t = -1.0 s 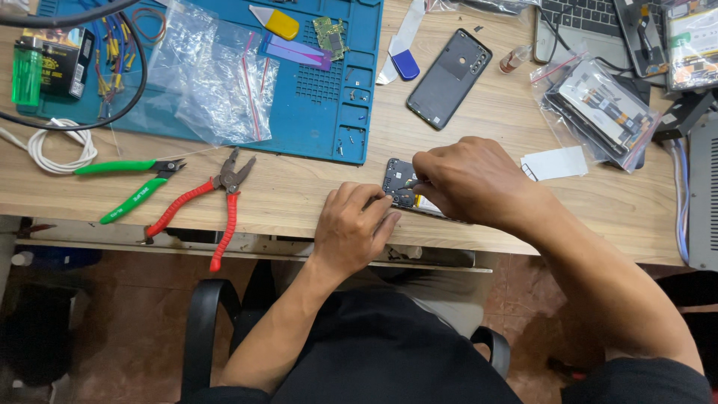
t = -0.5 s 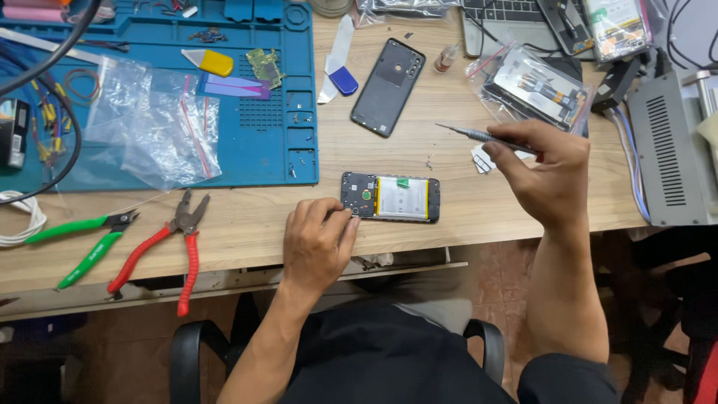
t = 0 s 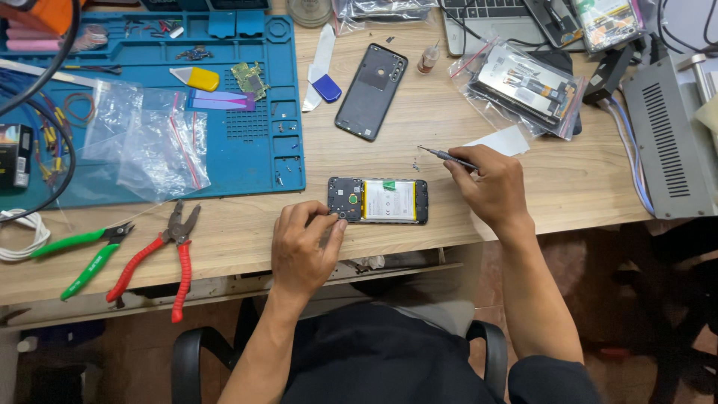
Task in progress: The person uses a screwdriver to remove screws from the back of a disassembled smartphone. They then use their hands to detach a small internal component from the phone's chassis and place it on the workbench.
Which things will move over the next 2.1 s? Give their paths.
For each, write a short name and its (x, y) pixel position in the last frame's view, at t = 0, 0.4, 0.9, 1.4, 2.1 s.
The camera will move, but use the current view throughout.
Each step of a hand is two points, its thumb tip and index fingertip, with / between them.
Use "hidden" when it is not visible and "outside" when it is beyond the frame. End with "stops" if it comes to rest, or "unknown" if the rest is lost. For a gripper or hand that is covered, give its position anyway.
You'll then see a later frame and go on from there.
precision screwdriver: (453, 159) (454, 159) (381, 217) (373, 219) (370, 225)
left hand: (344, 220)/(335, 220) (340, 222)/(332, 219) (322, 212)/(330, 201) (321, 215)/(320, 212) (321, 218)/(318, 219)
right hand: (449, 161)/(449, 152) (450, 161)/(453, 155) (382, 224)/(384, 209) (373, 224)/(373, 211) (369, 230)/(369, 219)

